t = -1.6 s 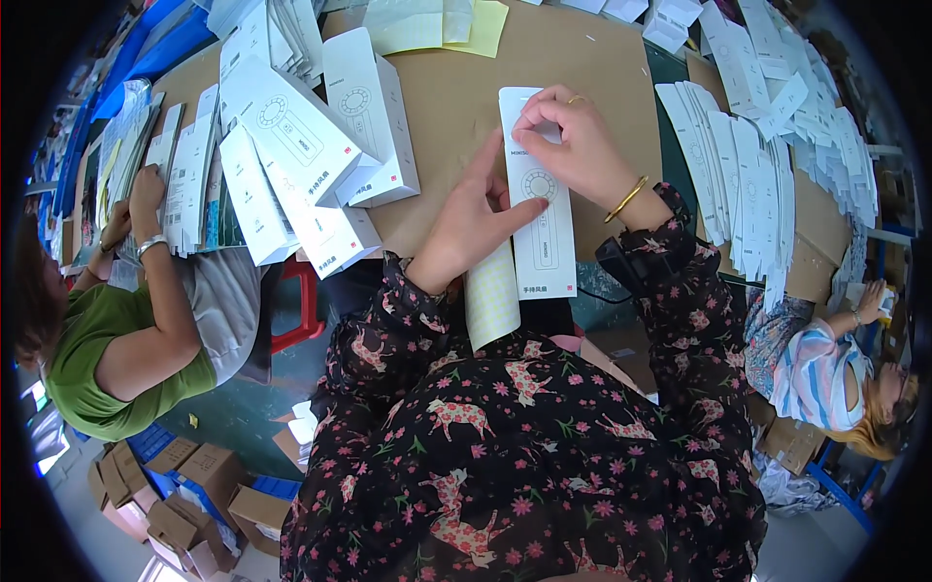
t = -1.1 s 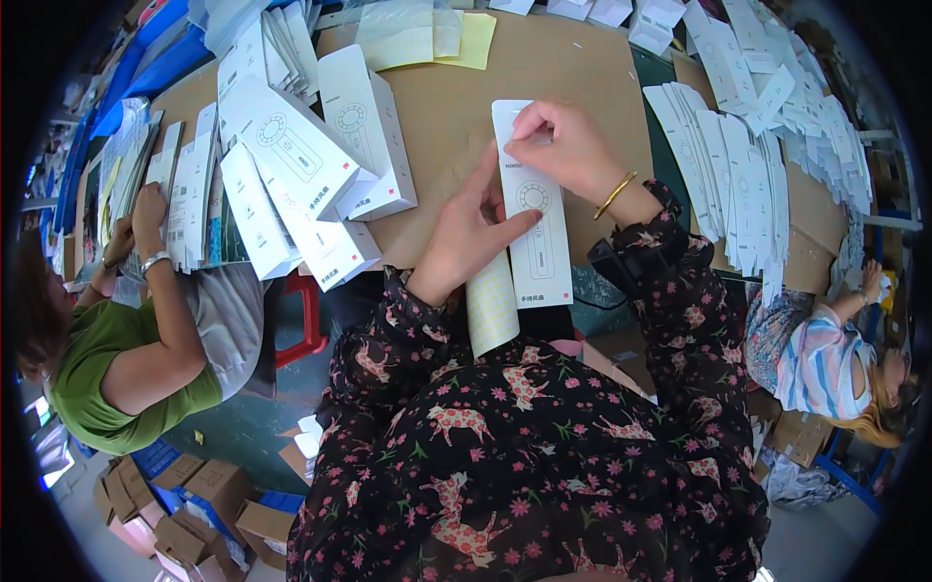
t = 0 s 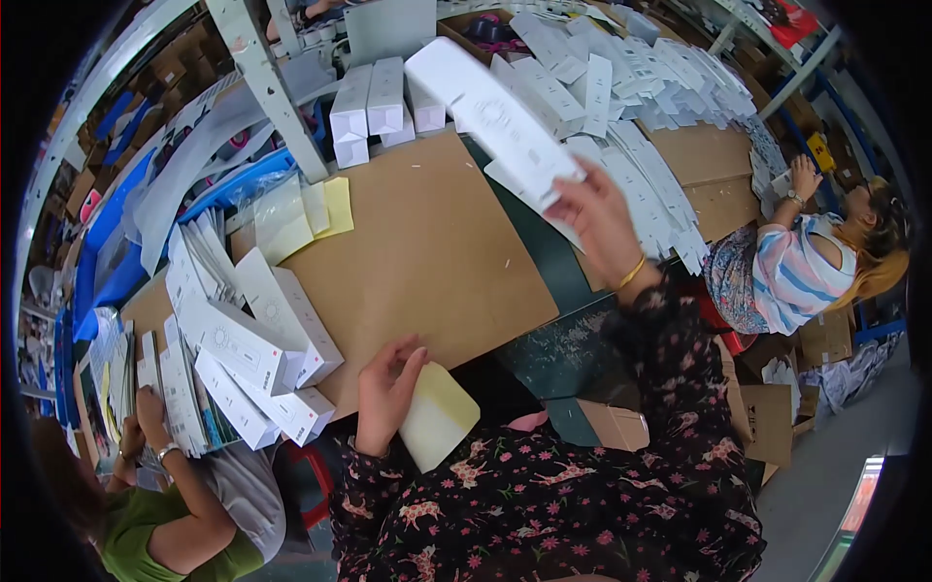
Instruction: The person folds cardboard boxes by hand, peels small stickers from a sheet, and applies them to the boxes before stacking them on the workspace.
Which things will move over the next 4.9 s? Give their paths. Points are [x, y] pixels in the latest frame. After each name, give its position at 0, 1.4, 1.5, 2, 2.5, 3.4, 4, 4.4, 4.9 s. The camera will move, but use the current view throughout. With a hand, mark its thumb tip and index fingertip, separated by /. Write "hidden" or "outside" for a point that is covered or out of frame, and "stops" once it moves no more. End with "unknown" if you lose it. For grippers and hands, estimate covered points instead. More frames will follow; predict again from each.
yellow sticker sheet: [438, 415] [433, 414] [431, 413] [427, 434] [428, 435] [426, 444] [390, 419] [446, 437] [446, 448]
white fan box: [498, 122] [547, 99] stops
white fan box: [524, 90] [497, 63] [499, 70] [379, 304] [448, 249] [443, 250] [467, 260] [451, 282] [438, 306]
white fan box: hidden [482, 95] [478, 102] [450, 191] [417, 316] [401, 308] [424, 287] [409, 305] [399, 328]
left hand: [421, 354]/[417, 334] [408, 364]/[410, 355] [407, 363]/[409, 354] [419, 363]/[386, 328] [415, 372]/[388, 342] [437, 377]/[383, 329] [470, 366]/[431, 313] [455, 388]/[424, 335] [444, 410]/[411, 359]
right hand: [560, 183]/[561, 159] [490, 102]/[522, 68] [497, 116]/[529, 81] [463, 357]/[462, 310] [494, 308]/[512, 266] [494, 294]/[496, 250] [487, 338]/[491, 290] [486, 358]/[477, 318] [492, 373]/[476, 344]

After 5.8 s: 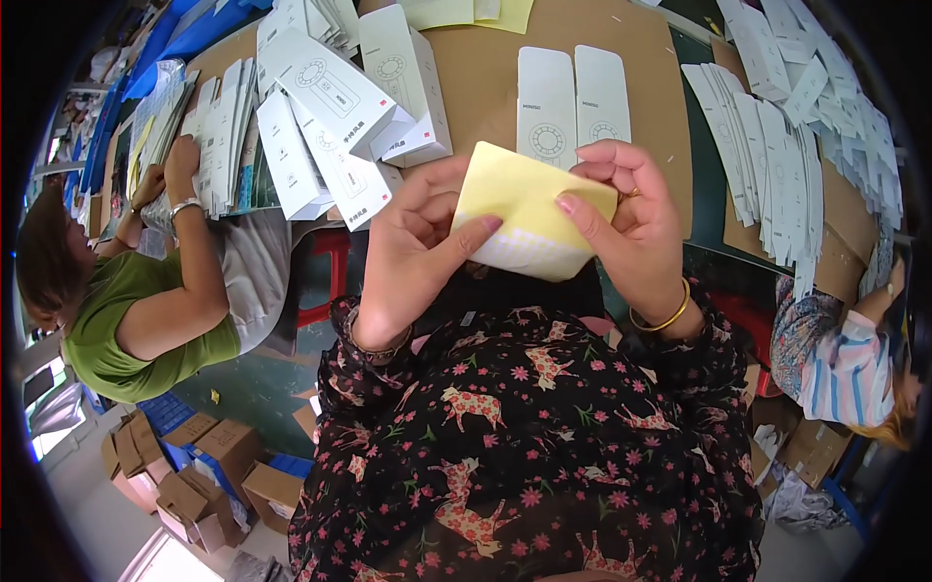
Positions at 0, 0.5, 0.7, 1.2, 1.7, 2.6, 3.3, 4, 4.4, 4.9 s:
yellow sticker sheet: [530, 211] [532, 197] [540, 204] [554, 190] [604, 223] [590, 257] [582, 245] [577, 241] [559, 227] [583, 244]
white fan box: [601, 105] [601, 105] [601, 105] [601, 105] [601, 105] [601, 143] [602, 146] [635, 118] [743, 39] outside
white fan box: [546, 108] [546, 108] [546, 108] [546, 108] [546, 108] [546, 120] [545, 124] [564, 112] [588, 131] [578, 129]
left hand: [480, 202]/[458, 151] [507, 197]/[487, 151] [520, 190]/[489, 142] [531, 178]/[495, 144] [563, 208]/[566, 194] [577, 235]/[570, 230] [547, 247]/[545, 238] [536, 240]/[540, 233] [526, 221]/[528, 214] [545, 234]/[548, 233]
right hand: [561, 205]/[580, 150] [554, 222]/[557, 207] [561, 218]/[565, 203] [575, 208]/[580, 192] [623, 129]/[624, 123] [581, 94]/[585, 87] [628, 125]/[639, 92] [633, 207]/[648, 165] [747, 89]/[737, 80] [595, 181]/[610, 145]

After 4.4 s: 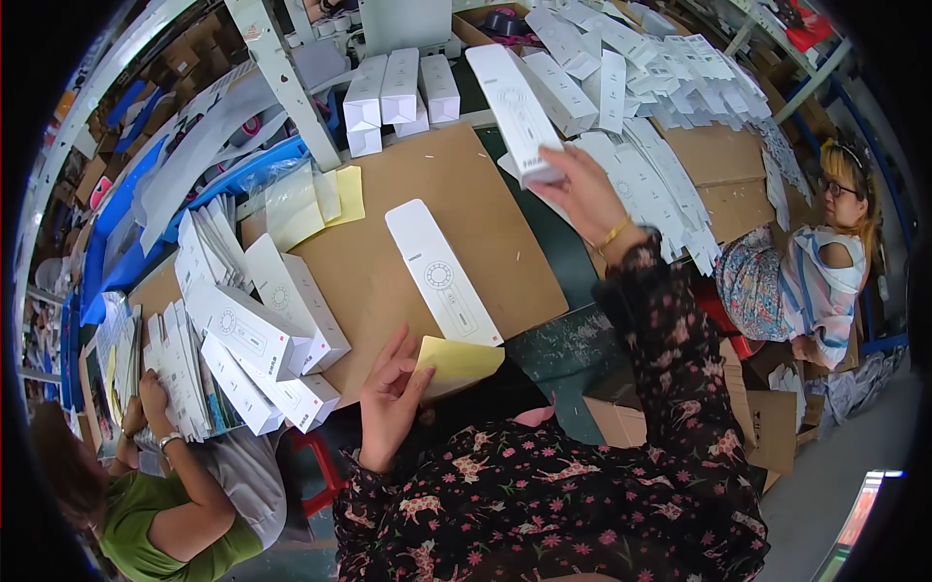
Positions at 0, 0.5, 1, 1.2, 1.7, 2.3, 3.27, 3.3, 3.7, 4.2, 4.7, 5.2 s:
yellow sticker sheet: [457, 364] [480, 368] [453, 354] [440, 356] [434, 369] [433, 371] [433, 369] [433, 370] [457, 383] [412, 366] [415, 360] [433, 364]
white fan box: [515, 113] [492, 101] stops
white fan box: [443, 276] [437, 277] [503, 90] [537, 58] [509, 50] [506, 66] stops
white fan box: [440, 87] [440, 87] [440, 87] [440, 87] [440, 87] [439, 83] [474, 71] [472, 80] [440, 245] [398, 281] stops
left hand: [430, 373]/[429, 366] [447, 376]/[448, 374] [425, 363]/[427, 357] [413, 363]/[414, 357] [404, 370]/[406, 364] [402, 374]/[403, 365] [402, 366]/[405, 361] [403, 367]/[405, 362] [419, 391]/[420, 385] [377, 368]/[381, 362] [394, 365]/[396, 358] [397, 370]/[398, 365]
right hand: [550, 148]/[545, 141] [470, 311]/[471, 273] [526, 134]/[535, 113] [546, 82]/[565, 64] [521, 78]/[527, 58] [450, 99]/[458, 90] [502, 108]/[496, 103] [501, 122]/[495, 115] [493, 289]/[484, 273] [485, 325]/[483, 315] [445, 366]/[436, 360] [452, 314]/[451, 307]

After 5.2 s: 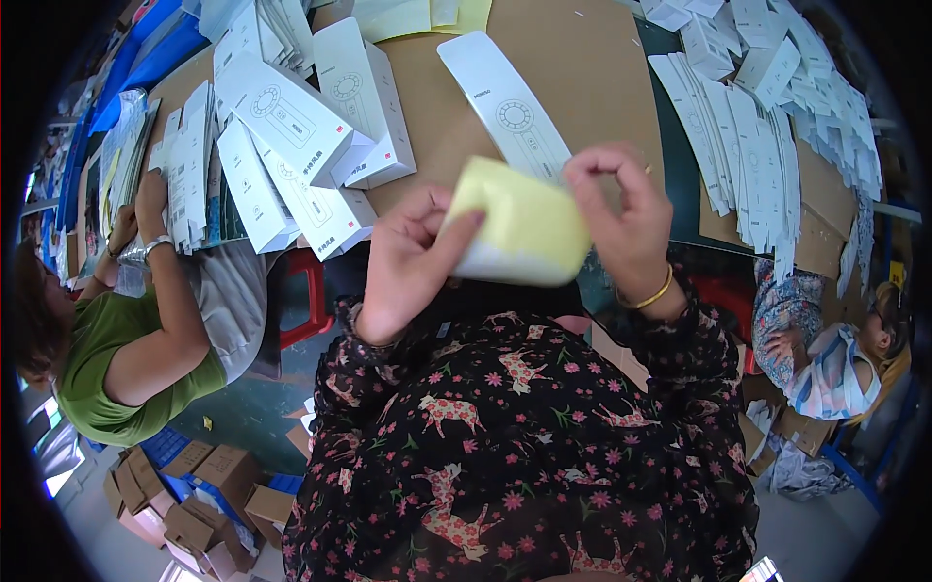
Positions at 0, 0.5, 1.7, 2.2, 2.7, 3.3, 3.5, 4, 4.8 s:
yellow sticker sheet: [518, 226] [542, 273] [546, 272] [526, 270] [578, 256] [519, 227] [518, 229] [511, 229] [515, 246]
white fan box: [510, 112] [524, 168] [524, 170] [527, 165] [649, 51] outside [728, 4] stops
white fan box: outside outside outside outside outside outside outside outside [474, 123]
white fan box: outside outside outside outside outside outside outside outside [544, 109]
left hand: [472, 216]/[473, 211] [516, 266]/[509, 255] [523, 258]/[512, 250] [493, 266]/[487, 260] [533, 248]/[539, 237] [487, 216]/[486, 215] [483, 218]/[483, 218] [480, 218]/[481, 215] [483, 241]/[481, 238]
right hand: [566, 177]/[569, 169] [575, 185]/[567, 183] [500, 121]/[501, 105] [566, 166]/[569, 148] [662, 151]/[658, 119] [717, 8]/[739, 13] outside outside [549, 159]/[555, 101]

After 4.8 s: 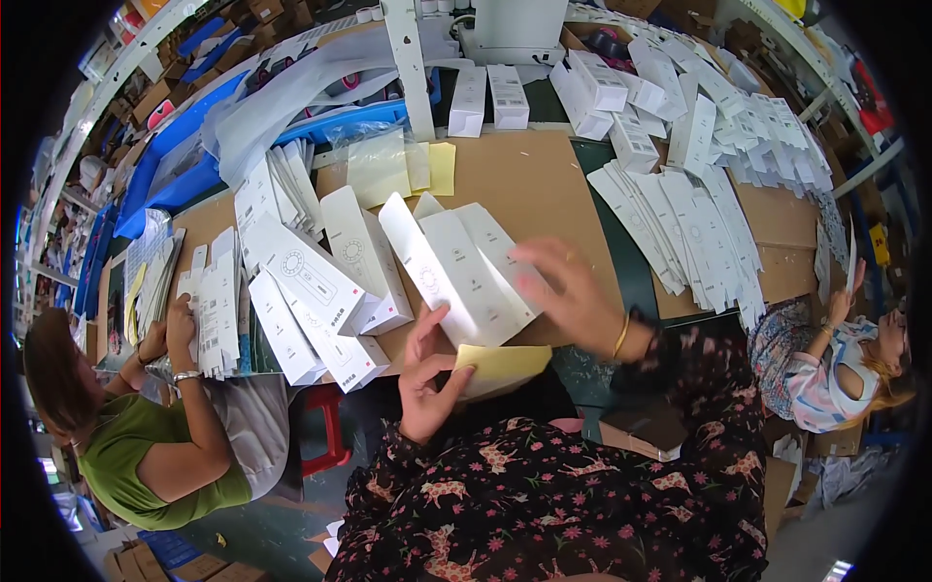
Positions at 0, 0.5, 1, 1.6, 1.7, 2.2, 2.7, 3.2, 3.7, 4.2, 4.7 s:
yellow sticker sheet: [501, 370] [481, 357] [480, 356] [483, 355] [480, 358] [483, 357] [474, 354] [490, 374] [495, 353] [500, 352] [505, 357]
white fan box: [454, 276] [445, 281] [445, 281] [445, 281] [445, 281] [445, 281] [445, 281] [445, 281] [423, 276] stops
white fan box: [502, 259] [489, 269] [489, 269] [489, 269] [489, 269] [489, 269] [489, 269] [489, 269] [489, 269] [466, 254] [464, 254]
white fan box: [507, 96] [507, 87] [540, 148] [525, 248] [525, 248] [525, 248] [525, 248] [525, 248] [514, 248] [521, 248] [509, 242]
white fan box: [467, 100] [467, 100] [467, 100] [467, 100] [463, 96] [529, 121] [567, 229] [566, 219] stops
left hand: [475, 369]/[472, 367] [454, 363]/[451, 365] [453, 366]/[450, 370] [453, 363]/[453, 365] [451, 363]/[453, 364] [453, 364]/[453, 365] [447, 368]/[444, 366] [464, 393]/[461, 389] [477, 369]/[477, 365] [484, 366]/[483, 362] [485, 370]/[485, 366]
right hand: [516, 295]/[514, 246] [494, 111]/[525, 92] [579, 184]/[588, 160] [470, 131]/[471, 99] [451, 127]/[450, 100] [578, 135]/[566, 120] [630, 260]/[612, 259] [596, 280]/[607, 253] [531, 324]/[525, 297] [529, 318]/[537, 287] [558, 306]/[561, 289]

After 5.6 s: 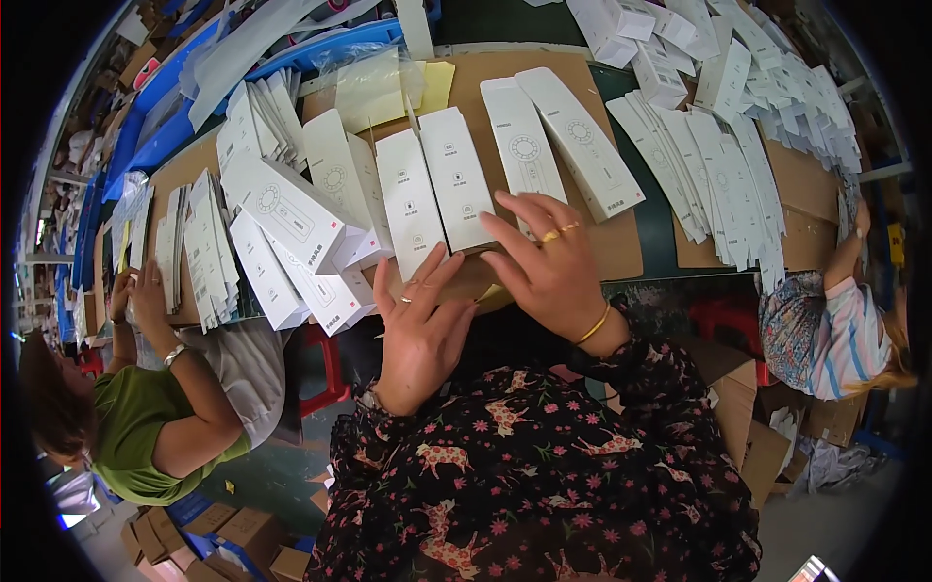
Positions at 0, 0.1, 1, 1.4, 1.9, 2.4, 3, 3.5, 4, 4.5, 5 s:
yellow sticker sheet: [488, 294] [482, 297] [491, 299] [489, 300] [449, 342] [462, 312] [483, 295] [458, 300] [439, 299] [438, 286] [448, 279]
white fan box: [457, 179] [456, 178] [483, 171] [487, 190] [480, 184] [473, 179] [468, 186] [444, 212] stops
left hand: [467, 311]/[464, 306] [464, 315]/[461, 308] [463, 312]/[462, 308] [461, 319]/[458, 314] [428, 352]/[422, 347] [436, 329]/[436, 320] [459, 304]/[454, 298] [414, 320]/[412, 314] [430, 308]/[417, 276] [444, 299]/[425, 260] [447, 281]/[432, 248]
right hand: [496, 256]/[497, 218] [478, 252]/[480, 213] [571, 216]/[570, 197] [539, 248]/[544, 223] [427, 270]/[401, 241] [483, 283]/[467, 254] [506, 277]/[493, 243] [527, 305]/[527, 259] [501, 292]/[494, 281] [486, 295]/[477, 284] [487, 282]/[485, 272]

